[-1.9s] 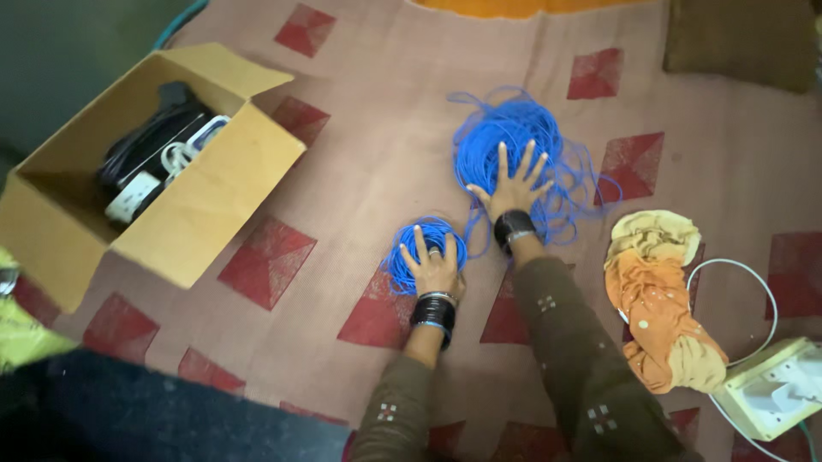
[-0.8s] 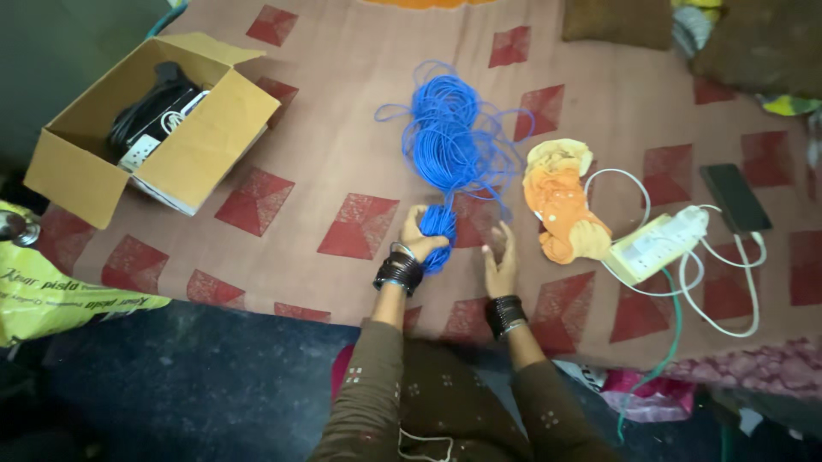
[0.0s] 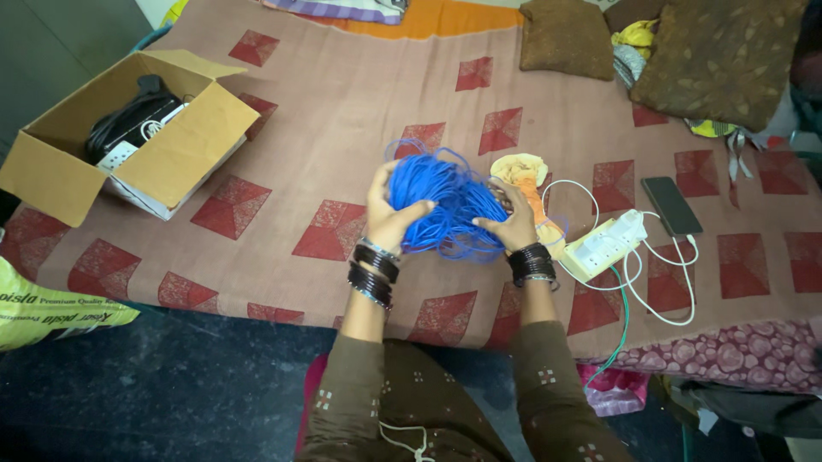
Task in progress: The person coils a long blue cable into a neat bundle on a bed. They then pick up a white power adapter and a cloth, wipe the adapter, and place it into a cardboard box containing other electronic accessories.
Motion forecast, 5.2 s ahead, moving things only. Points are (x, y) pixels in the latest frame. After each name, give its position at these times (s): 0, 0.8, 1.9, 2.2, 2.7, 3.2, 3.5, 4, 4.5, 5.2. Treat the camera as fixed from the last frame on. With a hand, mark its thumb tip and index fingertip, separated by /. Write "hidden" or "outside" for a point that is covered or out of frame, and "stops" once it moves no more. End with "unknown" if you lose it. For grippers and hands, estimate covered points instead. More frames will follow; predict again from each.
long blue cable: (443, 205) (423, 224) (428, 232) (426, 233) (426, 234) (428, 233) (428, 233) (437, 231) stops
left hand: (433, 203)/(410, 161) (381, 250)/(361, 226) (372, 275)/(349, 264) (368, 277)/(349, 265) (370, 277)/(352, 265) (372, 277)/(354, 265) (373, 277)/(355, 265) (429, 290)/(384, 256) (443, 280)/(402, 248) (410, 274)/(393, 248)
right hand: (475, 224)/(492, 185) (462, 242)/(471, 228) (415, 274)/(425, 276) (409, 289)/(423, 278) (409, 288)/(426, 281) (409, 287)/(426, 279) (408, 290)/(426, 278) (421, 285)/(436, 275) (429, 288)/(438, 282) (420, 280)/(432, 283)

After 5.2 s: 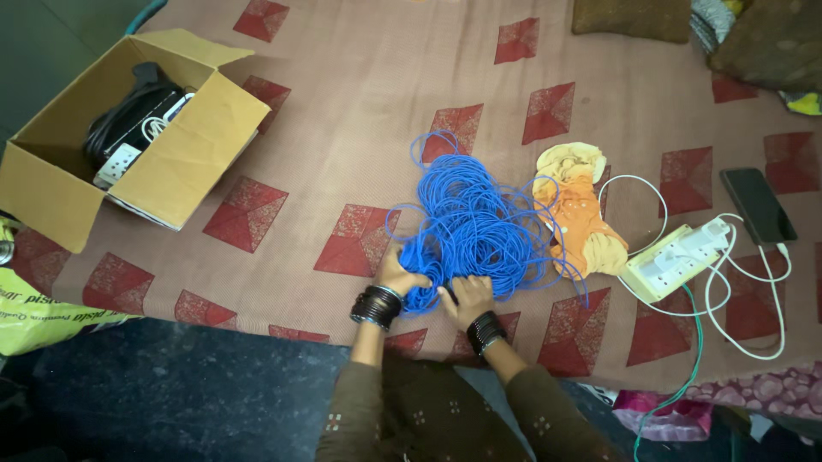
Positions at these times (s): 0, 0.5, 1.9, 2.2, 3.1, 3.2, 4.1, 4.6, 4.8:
long blue cable: (462, 234) (466, 234) (453, 241) stops
left hand: (428, 282)/(410, 248) (443, 284)/(413, 260) (392, 302)/(385, 272) stops

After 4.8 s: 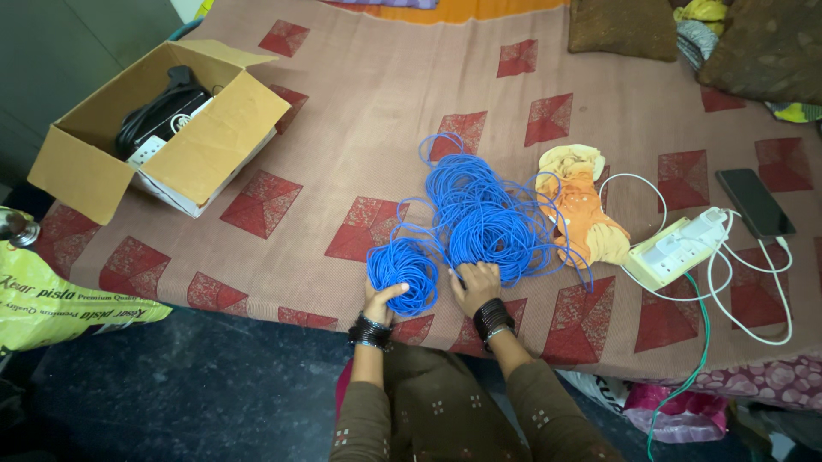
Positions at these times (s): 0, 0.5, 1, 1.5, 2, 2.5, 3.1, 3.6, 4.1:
long blue cable: (462, 228) (460, 232) (467, 244) (474, 249) (473, 243) (474, 242) (480, 260) (475, 264) (479, 269)
left hand: (405, 287)/(397, 259) (415, 288)/(384, 267) (423, 320)/(432, 299) (430, 320)/(434, 310) (363, 309)/(364, 304) (437, 303)/(397, 286) (458, 321)/(440, 308) (458, 316)/(448, 301) (451, 315)/(452, 292)
right hand: (451, 273)/(459, 273) (499, 283)/(494, 294) (487, 244)/(497, 219) (464, 295)/(467, 287) (466, 316)/(474, 288) (475, 343)/(492, 338) (446, 297)/(449, 290) (465, 285)/(464, 282) (490, 304)/(485, 302)

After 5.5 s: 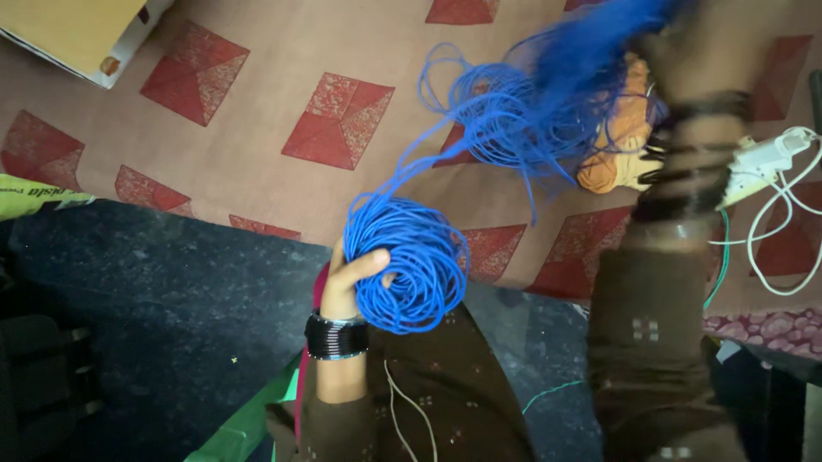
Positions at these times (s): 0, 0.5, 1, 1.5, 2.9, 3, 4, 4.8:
long blue cable: (469, 173) (442, 149) (461, 147) (466, 142) (457, 137) stops
left hand: (381, 256)/(389, 225) (408, 251)/(395, 219) (452, 244)/(417, 221) (438, 249)/(419, 236) (433, 246)/(421, 188) (423, 238)/(408, 185) (409, 214)/(396, 187) (411, 219)/(405, 186)
right hand: (633, 43)/(669, 32) (454, 218)/(453, 190) (498, 255)/(460, 231) (474, 238)/(458, 224) (422, 230)/(422, 173) (421, 225)/(431, 164) (417, 217)/(441, 174) (439, 214)/(425, 179)

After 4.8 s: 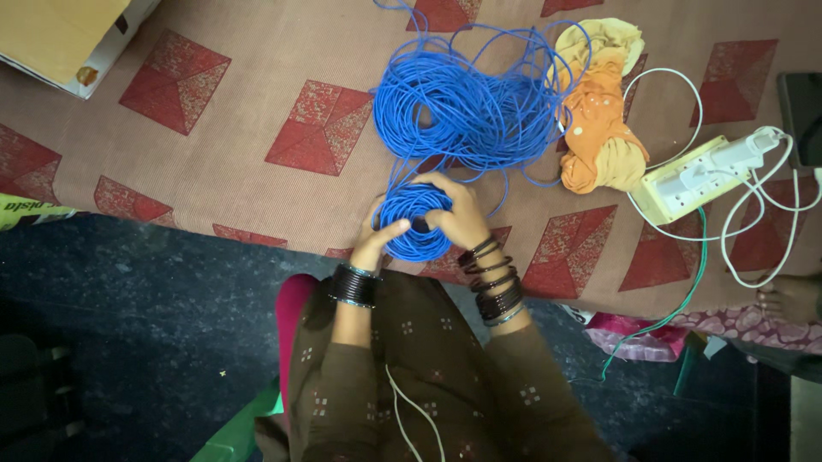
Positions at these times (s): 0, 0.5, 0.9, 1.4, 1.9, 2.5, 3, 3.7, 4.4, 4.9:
long blue cable: (450, 141) (450, 142) (448, 143) (453, 140) (449, 143) (449, 141) (442, 140) (488, 179) (447, 133) (435, 122)
left hand: (405, 223)/(399, 193) (405, 220)/(406, 199) (404, 230)/(409, 204) (393, 224)/(399, 199) (413, 227)/(413, 206) (370, 221)/(387, 212) (367, 226)/(385, 215) (413, 261)/(430, 219) (416, 216)/(415, 201) (406, 205)/(395, 184)
right hand: (431, 217)/(417, 184) (424, 218)/(407, 193) (406, 209)/(397, 195) (385, 208)/(392, 193) (444, 190)/(434, 180) (435, 174)/(430, 166) (427, 143)/(435, 144) (480, 172)/(513, 137) (436, 174)/(446, 133) (471, 185)/(472, 163)

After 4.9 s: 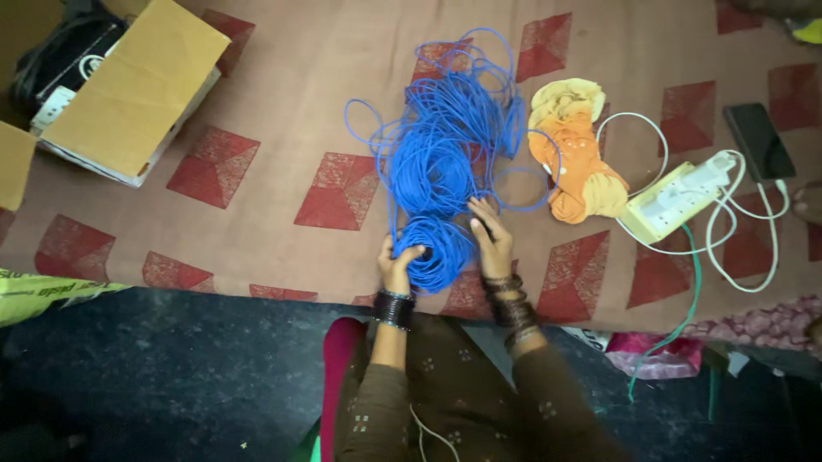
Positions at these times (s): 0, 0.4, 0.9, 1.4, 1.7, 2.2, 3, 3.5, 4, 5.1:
long blue cable: (435, 177) (438, 183) (454, 210) (454, 191) (443, 183) (445, 184) (445, 181) (438, 175) (444, 173) (415, 173)
left hand: (419, 247)/(408, 232) (405, 250)/(415, 234) (388, 277)/(400, 243) (404, 232)/(383, 216) (386, 228)/(370, 219) (386, 225)/(371, 217) stops
right hand: (472, 222)/(471, 205) (482, 252)/(462, 246) (495, 204)/(522, 173) (475, 153)/(514, 124) (439, 199)/(472, 157) (475, 229)/(490, 216) (468, 207)/(488, 159) (475, 171)/(478, 121) (477, 211)/(509, 185) (392, 186)/(392, 177)

